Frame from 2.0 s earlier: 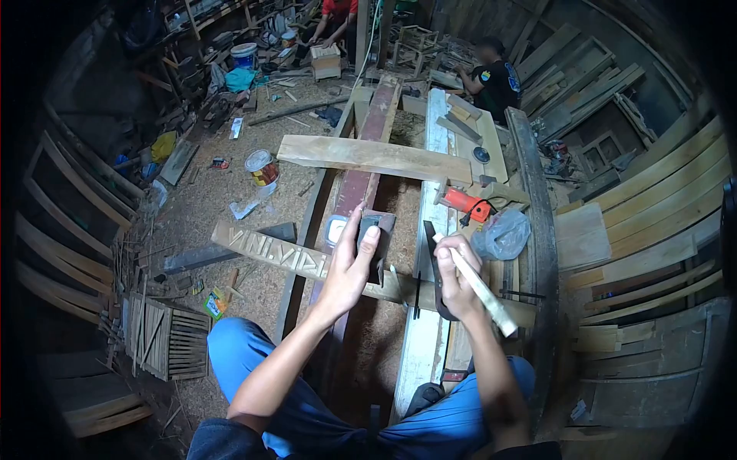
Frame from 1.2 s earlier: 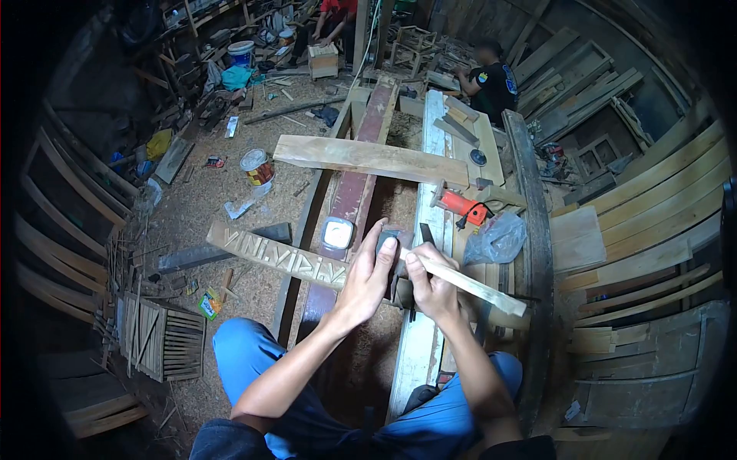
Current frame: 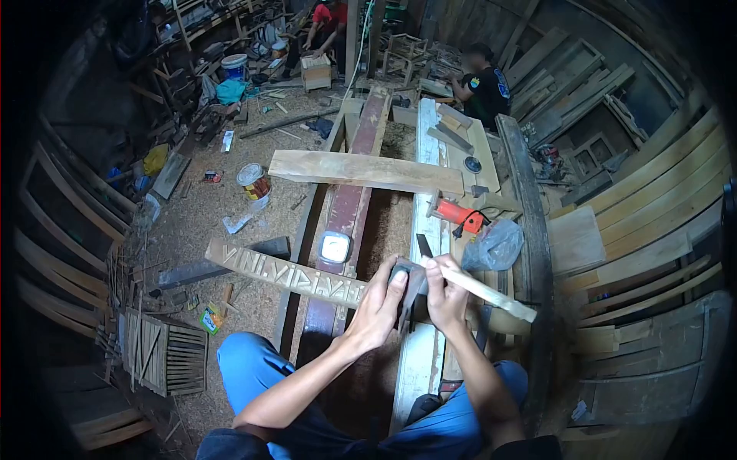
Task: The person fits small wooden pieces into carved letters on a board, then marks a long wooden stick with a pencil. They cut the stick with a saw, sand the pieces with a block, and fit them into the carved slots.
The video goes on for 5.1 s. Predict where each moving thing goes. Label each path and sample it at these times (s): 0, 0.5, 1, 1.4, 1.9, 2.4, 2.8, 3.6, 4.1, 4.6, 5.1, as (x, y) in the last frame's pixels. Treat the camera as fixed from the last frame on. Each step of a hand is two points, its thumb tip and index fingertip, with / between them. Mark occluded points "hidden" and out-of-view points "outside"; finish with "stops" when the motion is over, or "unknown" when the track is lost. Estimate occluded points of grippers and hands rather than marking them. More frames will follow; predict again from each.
dark sanding block: (409, 282) (399, 275) (403, 273) (408, 268) (416, 271) (411, 272) (400, 269) (400, 269) (412, 267) (412, 270) (399, 264)
long flat wooden stick: (481, 290) (469, 295) (471, 295) (473, 301) (478, 310) (484, 300) (470, 302) (470, 303) (472, 308) (485, 277) (468, 305)
left hand: (399, 271)/(394, 252) (391, 261)/(384, 246) (391, 261)/(386, 248) (398, 260)/(390, 245) (406, 262)/(400, 240) (398, 264)/(390, 243) (390, 260)/(384, 240) (388, 257)/(382, 241) (398, 253)/(397, 238) (400, 256)/(403, 237) (390, 254)/(378, 237)
right hand: (428, 258)/(425, 265) (410, 277)/(411, 281) (407, 280)/(409, 285) (411, 281)/(412, 285) (410, 293)/(410, 292) (424, 277)/(422, 282) (408, 287)/(406, 289) (406, 287)/(408, 287) (409, 287)/(408, 289) (445, 263)/(438, 276) (405, 280)/(406, 287)

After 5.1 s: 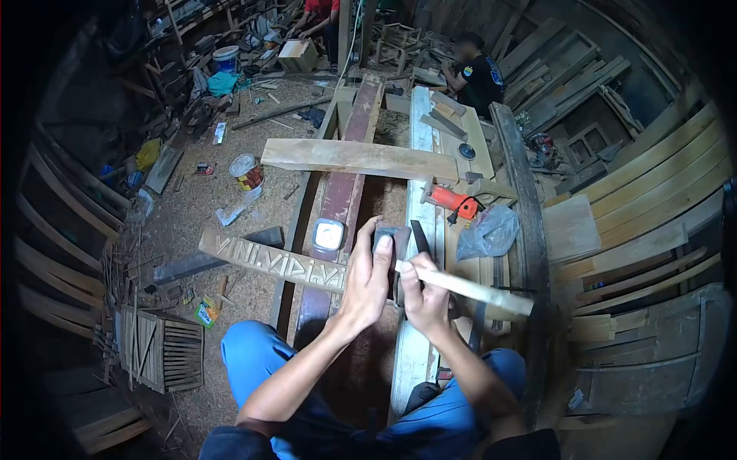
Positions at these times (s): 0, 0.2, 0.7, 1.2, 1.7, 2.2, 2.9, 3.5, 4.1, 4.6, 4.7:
dark sanding block: (394, 246) (401, 254) (402, 253) (395, 250) (394, 247) (386, 250) (383, 247) (377, 245) (401, 275) (416, 332) (418, 335)
long flat wooden stick: (465, 287) (482, 271) (479, 264) (478, 267) (473, 266) (462, 271) (461, 263) (441, 282) (474, 260) (449, 299) (450, 298)
left hand: (385, 235)/(373, 220) (395, 244)/(381, 223) (394, 240)/(387, 220) (389, 239)/(381, 218) (390, 233)/(379, 216) (384, 235)/(374, 219) (378, 229)/(370, 217) (374, 229)/(364, 217) (421, 280)/(403, 254) (436, 338)/(427, 322) (436, 338)/(429, 322)
right hand: (401, 262)/(402, 269) (425, 247)/(420, 252) (422, 238)/(414, 247) (417, 242)/(412, 252) (416, 238)/(412, 248) (406, 244)/(405, 256) (400, 239)/(398, 251) (382, 257)/(384, 268) (461, 301)/(470, 299) (464, 321)/(469, 323) (461, 322)/(464, 323)

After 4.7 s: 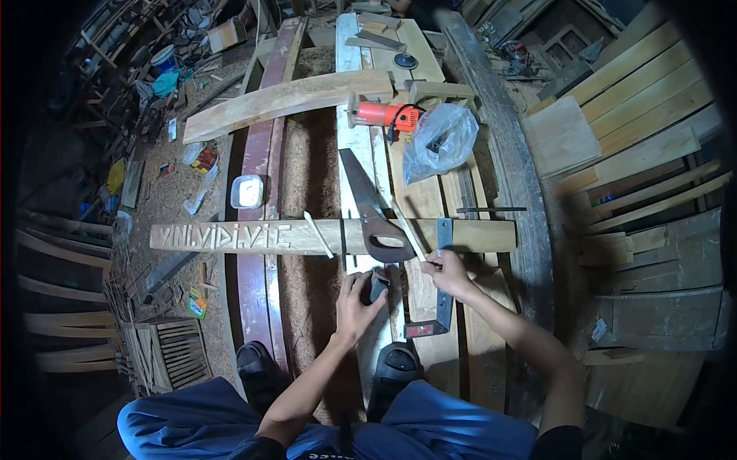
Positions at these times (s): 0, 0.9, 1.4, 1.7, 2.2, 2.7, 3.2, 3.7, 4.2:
dark sanding block: (375, 285) (356, 267) (372, 280) stops
left hand: (381, 290)/(369, 270) (347, 268)/(336, 252) (267, 262)/(261, 252) (275, 258)/(270, 247) (278, 260)/(274, 245) stops
right hand: (420, 263)/(426, 263) (397, 263)/(398, 242) (287, 251)/(284, 242) stops

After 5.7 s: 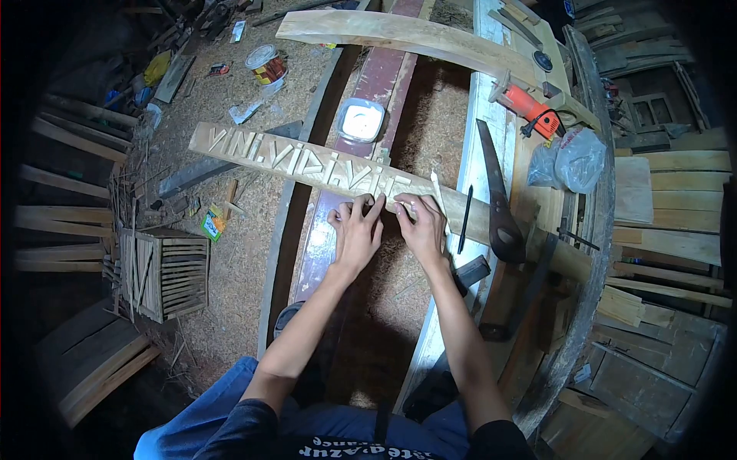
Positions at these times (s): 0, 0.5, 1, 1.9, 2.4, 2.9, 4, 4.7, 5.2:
small wooden letter piece: (393, 202) (398, 196) (399, 180) (397, 181) (397, 181) (396, 182) (396, 198) stops
left hand: (377, 222)/(381, 194) (378, 216)/(380, 191) (383, 201)/(387, 183) (388, 198)/(391, 185) (388, 199)/(391, 186) (388, 199)/(391, 186) (376, 214)/(378, 195) (380, 203)/(381, 188) (382, 200)/(381, 188)
right hand: (400, 203)/(402, 195) (405, 197)/(408, 185) (405, 181)/(407, 164) (403, 178)/(406, 171) (404, 179)/(406, 173) (403, 178)/(406, 173) (401, 205)/(403, 193) stops

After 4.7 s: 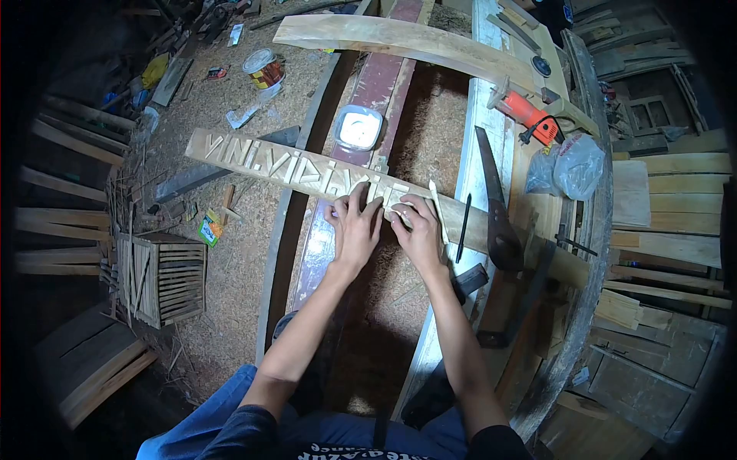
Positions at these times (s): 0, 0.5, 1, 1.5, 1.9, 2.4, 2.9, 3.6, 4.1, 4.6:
left hand: (378, 212)/(378, 197) (380, 210)/(378, 197) (381, 210)/(377, 197) (379, 215)/(380, 199) (382, 216)/(381, 200) (391, 222)/(392, 207) (435, 261)/(444, 249) (501, 253)/(507, 241) (516, 244)/(522, 232) (500, 245)/(507, 229)
right hand: (395, 213)/(397, 206) (395, 213)/(396, 205) (394, 212)/(396, 206) (397, 215)/(403, 203) (393, 216)/(398, 201) (418, 224)/(425, 208) (468, 238)/(477, 226) (540, 240)/(544, 235) (532, 228)/(542, 217) (531, 231)/(541, 215)

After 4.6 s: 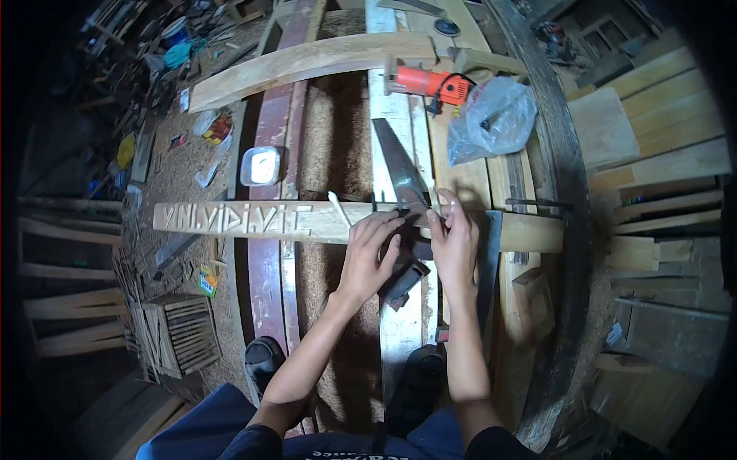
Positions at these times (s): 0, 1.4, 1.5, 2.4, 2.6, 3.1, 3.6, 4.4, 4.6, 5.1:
translucent plastic bag: (494, 118) (494, 118) (494, 118) (494, 118) (494, 118) (494, 118) (494, 118) (483, 112) (482, 111) (504, 99)
left hand: (397, 238)/(399, 218) (419, 229)/(424, 214) (412, 232)/(417, 216) (337, 280)/(339, 266) (330, 267)/(332, 252) (392, 204)/(398, 188) (484, 155)/(486, 131) (474, 141)/(470, 109) (471, 144)/(473, 115) (472, 151)/(474, 135)
right hand: (434, 210)/(442, 189) (458, 208)/(464, 191) (454, 207)/(459, 196) (353, 256)/(352, 253) (368, 243)/(373, 242) (450, 182)/(461, 173) (496, 149)/(503, 133) (481, 130)/(482, 127) (482, 131)/(481, 131) (488, 126)/(492, 131)

